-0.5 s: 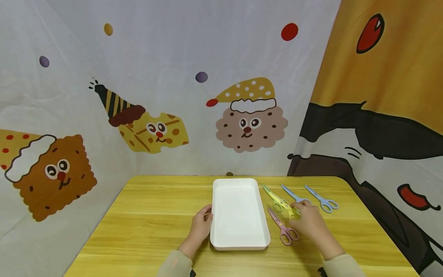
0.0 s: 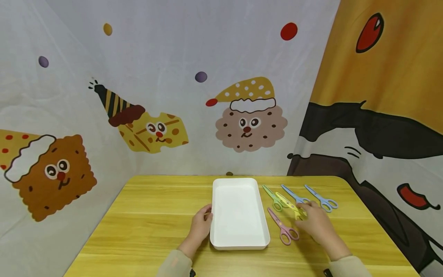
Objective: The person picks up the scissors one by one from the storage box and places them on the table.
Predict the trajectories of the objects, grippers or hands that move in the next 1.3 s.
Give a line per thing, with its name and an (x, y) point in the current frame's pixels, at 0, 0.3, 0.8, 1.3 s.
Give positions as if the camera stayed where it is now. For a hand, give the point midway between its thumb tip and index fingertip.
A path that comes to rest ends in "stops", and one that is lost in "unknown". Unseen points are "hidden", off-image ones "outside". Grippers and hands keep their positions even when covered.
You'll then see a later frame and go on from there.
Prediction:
yellow scissors: (291, 206) (297, 207) (305, 207) (314, 209)
right hand: (298, 214) (304, 216) (312, 216) (319, 217)

